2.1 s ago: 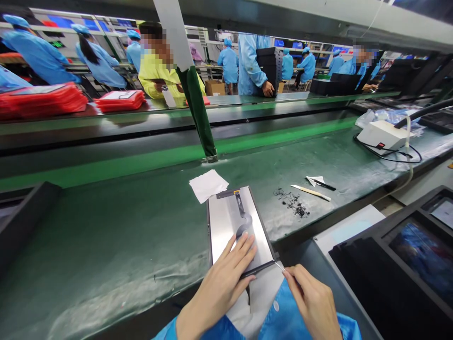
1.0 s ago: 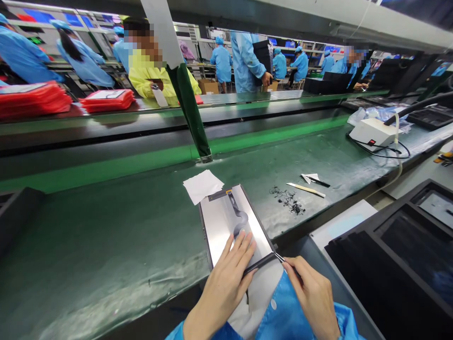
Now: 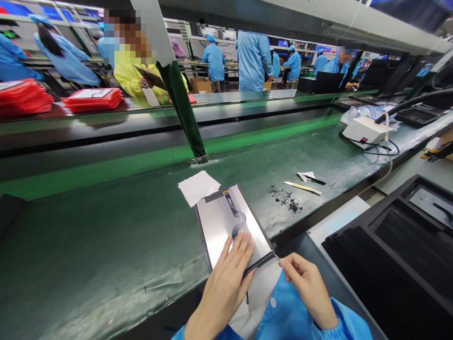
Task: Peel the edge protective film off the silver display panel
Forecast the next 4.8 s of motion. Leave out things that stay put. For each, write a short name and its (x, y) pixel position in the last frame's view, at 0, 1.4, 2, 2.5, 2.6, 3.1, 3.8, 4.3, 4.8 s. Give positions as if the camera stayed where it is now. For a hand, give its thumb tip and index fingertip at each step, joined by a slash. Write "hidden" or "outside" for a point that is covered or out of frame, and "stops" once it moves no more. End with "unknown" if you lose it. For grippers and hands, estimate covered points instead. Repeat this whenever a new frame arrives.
silver display panel: (234, 231) (228, 237) stops
metal-tipped tweezers: (279, 259) (267, 257) (262, 262) (262, 262) (263, 262) (264, 267) (280, 256) (302, 232) (327, 222)
left hand: (250, 264)/(258, 241) (210, 281)/(240, 258) (210, 284)/(240, 260) (209, 283)/(239, 260) (209, 283)/(240, 260) (210, 285)/(240, 261) (236, 280)/(244, 257) (240, 275)/(248, 253) (239, 274)/(248, 253)
right hand: (281, 257)/(283, 277) (271, 257)/(267, 259) (268, 261)/(264, 266) (267, 261)/(266, 272) (266, 260)/(267, 272) (263, 263)/(272, 276) (278, 251)/(288, 265) (299, 227)/(306, 241) (325, 215)/(324, 225)

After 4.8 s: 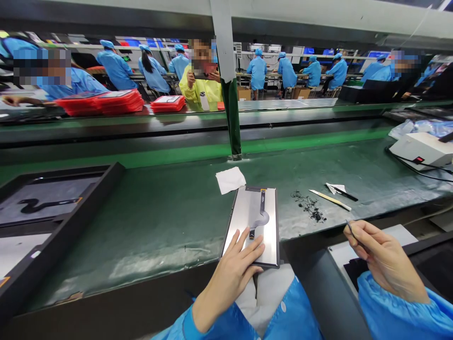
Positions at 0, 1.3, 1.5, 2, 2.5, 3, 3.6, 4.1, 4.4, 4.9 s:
metal-tipped tweezers: (352, 233) (302, 240) (289, 267) (291, 269) (294, 270) (293, 270) (293, 271) (297, 264) (299, 263) (315, 258)
left hand: (256, 261)/(267, 245) (272, 253)/(276, 264) (273, 251)/(278, 262) (276, 262)/(281, 270) (275, 261)/(282, 269) (274, 254)/(277, 252) (264, 262)/(277, 249) (269, 258)/(279, 246) (271, 257)/(279, 245) (272, 256)/(275, 233)
right hand: (351, 225)/(349, 237) (298, 236)/(300, 249) (287, 262)/(289, 276) (286, 264)/(287, 280) (291, 264)/(289, 279) (291, 266)/(288, 282) (293, 266)/(288, 283) (300, 260)/(294, 278) (302, 260)/(296, 276) (316, 256)/(309, 272)

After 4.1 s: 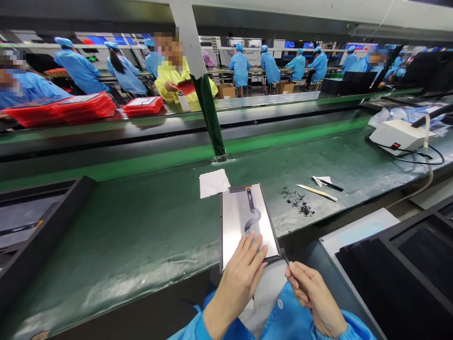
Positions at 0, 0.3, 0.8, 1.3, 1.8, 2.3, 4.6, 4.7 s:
metal-tipped tweezers: (287, 263) (289, 262) (304, 254) (300, 253) (309, 251) (312, 245) hidden hidden
left hand: (260, 261)/(269, 247) (261, 259)/(268, 245) (262, 258)/(264, 234) (268, 256)/(272, 246) (296, 239)/(296, 243) (287, 204)/(285, 209) (212, 265)/(224, 252) (218, 266)/(227, 251)
right hand: (289, 259)/(286, 276) (292, 258)/(288, 274) (305, 253)/(300, 269) (300, 254)/(295, 263) (305, 252)/(299, 247) (312, 248)/(307, 247) unknown

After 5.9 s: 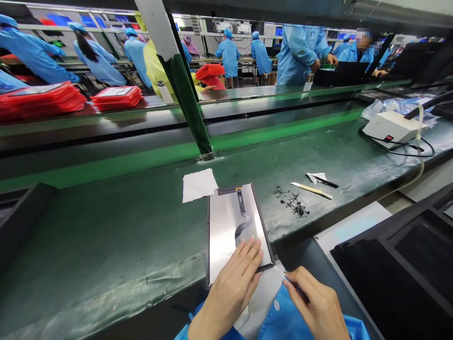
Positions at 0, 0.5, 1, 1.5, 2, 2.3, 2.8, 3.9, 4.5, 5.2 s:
right hand: (288, 281)/(281, 284) (285, 283)/(282, 291) (287, 285)/(283, 288) (286, 284)/(282, 289) (286, 283)/(284, 294) (279, 276)/(286, 297) (287, 285)/(282, 282) (289, 271)/(281, 272) (288, 269)/(281, 274) (282, 270)/(290, 286)

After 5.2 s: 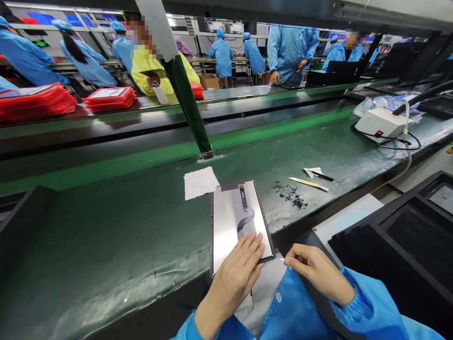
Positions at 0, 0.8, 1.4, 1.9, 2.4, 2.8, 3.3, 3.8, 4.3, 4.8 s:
metal-tipped tweezers: (283, 261) (282, 269) (283, 271) (284, 265) (284, 266) (283, 265) (280, 268) (286, 267) (288, 260) (291, 258)
left hand: (258, 261)/(268, 244) (256, 260)/(268, 245) (256, 260)/(268, 243) (259, 260)/(261, 234) (257, 260)/(262, 235) (259, 259)/(263, 234) (258, 260)/(262, 235) (257, 260)/(262, 234) (261, 256)/(268, 235) (263, 254)/(272, 244)
right hand: (284, 258)/(292, 271) (279, 263)/(281, 278) (283, 268)/(280, 279) (285, 268)/(284, 276) (288, 269)/(282, 271) (284, 270)/(281, 277) (279, 265)/(282, 281) (286, 262)/(284, 278) (287, 266)/(284, 268) (292, 262)/(289, 262)

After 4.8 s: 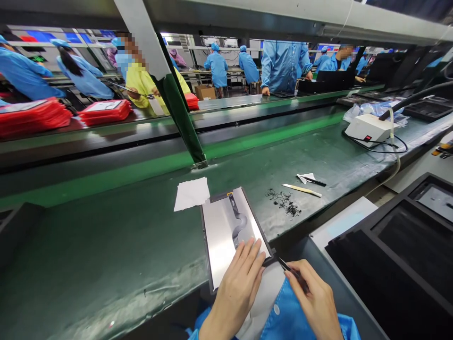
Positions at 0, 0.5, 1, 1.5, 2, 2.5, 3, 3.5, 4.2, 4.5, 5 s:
metal-tipped tweezers: (286, 267) (287, 263) (289, 261) (283, 260) (280, 261) (279, 263) (278, 263) (277, 262) (275, 263) (278, 272) (276, 267)
left hand: (257, 266)/(266, 254) (253, 266)/(274, 256) (260, 268)/(268, 266) (261, 270)/(268, 263) (255, 270)/(267, 262) (256, 270)/(268, 260) (252, 271)/(269, 256) (250, 271)/(268, 253) (249, 272)/(268, 255) (249, 272)/(273, 260) (247, 275)/(273, 260)
right hand: (287, 272)/(284, 272) (288, 266)/(284, 266) (288, 263)/(284, 263) (285, 261)/(280, 262) (283, 264)/(279, 268) (282, 266)/(281, 273) (281, 265)/(281, 279) (276, 260)/(287, 279) (275, 260)/(279, 276) (275, 263)/(279, 278) (274, 265)/(280, 285)

